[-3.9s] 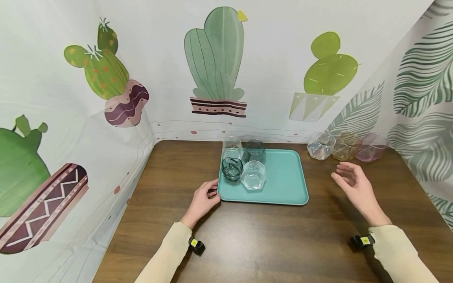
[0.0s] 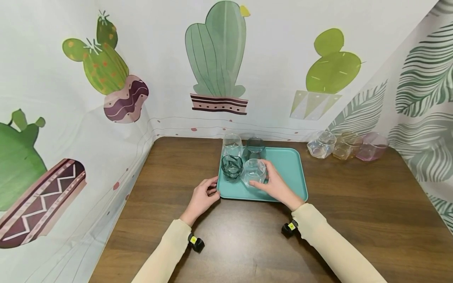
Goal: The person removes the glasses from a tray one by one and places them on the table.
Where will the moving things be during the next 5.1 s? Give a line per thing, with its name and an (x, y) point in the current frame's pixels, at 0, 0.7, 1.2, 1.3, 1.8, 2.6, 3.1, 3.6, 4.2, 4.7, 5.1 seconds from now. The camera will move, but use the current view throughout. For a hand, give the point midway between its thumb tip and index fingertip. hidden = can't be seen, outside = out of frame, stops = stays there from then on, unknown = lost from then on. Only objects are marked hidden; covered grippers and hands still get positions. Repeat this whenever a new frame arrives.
clear faceted glass: (253, 173) (261, 177) (268, 179) (269, 179) (279, 179) (300, 175) (315, 173) (333, 173) (349, 170) (356, 168) (357, 167)
right hand: (255, 172) (262, 174) (268, 176) (270, 177) (280, 177) (302, 174) (318, 173) (338, 171) (355, 169) (362, 166) (363, 166)

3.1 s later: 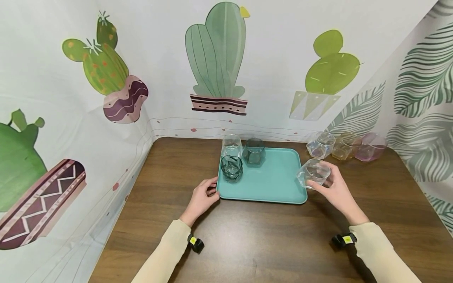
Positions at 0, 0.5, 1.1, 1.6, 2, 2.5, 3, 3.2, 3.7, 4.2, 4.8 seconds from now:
clear faceted glass: (314, 174) (332, 173) (348, 171) (355, 168) (356, 167) stops
right hand: (317, 173) (337, 172) (354, 169) (361, 166) (362, 166) (363, 165) (363, 165) (363, 165) (373, 171) (372, 176) (354, 175)

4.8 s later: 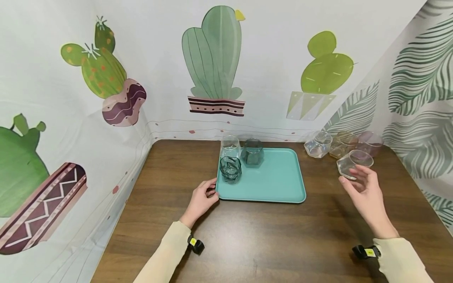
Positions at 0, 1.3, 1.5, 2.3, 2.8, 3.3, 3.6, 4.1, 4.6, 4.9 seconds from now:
right hand: (351, 173) (303, 165) (298, 164) (280, 160) (270, 155) (262, 150) (259, 149) (256, 148) (256, 149) (257, 152)

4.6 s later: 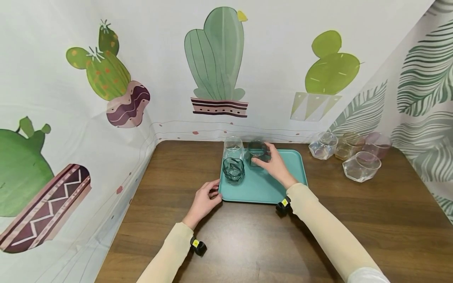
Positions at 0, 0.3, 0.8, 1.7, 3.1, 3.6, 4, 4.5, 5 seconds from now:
smoky gray hexagonal glass: (257, 155) (259, 156) (267, 164) (292, 170) (330, 166) stops
right hand: (260, 150) (260, 153) (268, 160) (296, 167) (336, 164) (339, 164) stops

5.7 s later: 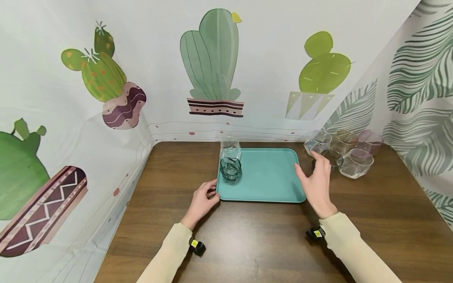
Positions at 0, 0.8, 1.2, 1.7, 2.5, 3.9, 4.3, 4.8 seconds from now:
dark green twisted glass: (231, 169) (231, 169) (231, 169) (231, 169) (232, 169) (253, 176) (261, 178) (274, 180)
right hand: (305, 159) (265, 163) (250, 165) (237, 168) (233, 166) (254, 175) (263, 178) (276, 180)

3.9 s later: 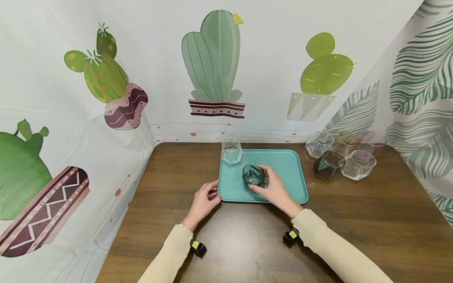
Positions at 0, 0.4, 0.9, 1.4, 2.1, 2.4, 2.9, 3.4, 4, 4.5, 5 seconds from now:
dark green twisted glass: (254, 177) (263, 180) (275, 181) (286, 181) (312, 182) (325, 183) (347, 186) (379, 188) (398, 176) (394, 164) (387, 160)
right hand: (255, 176) (264, 179) (277, 181) (290, 181) (318, 181) (330, 183) (353, 187) (387, 187) (405, 173) (403, 163) (394, 160)

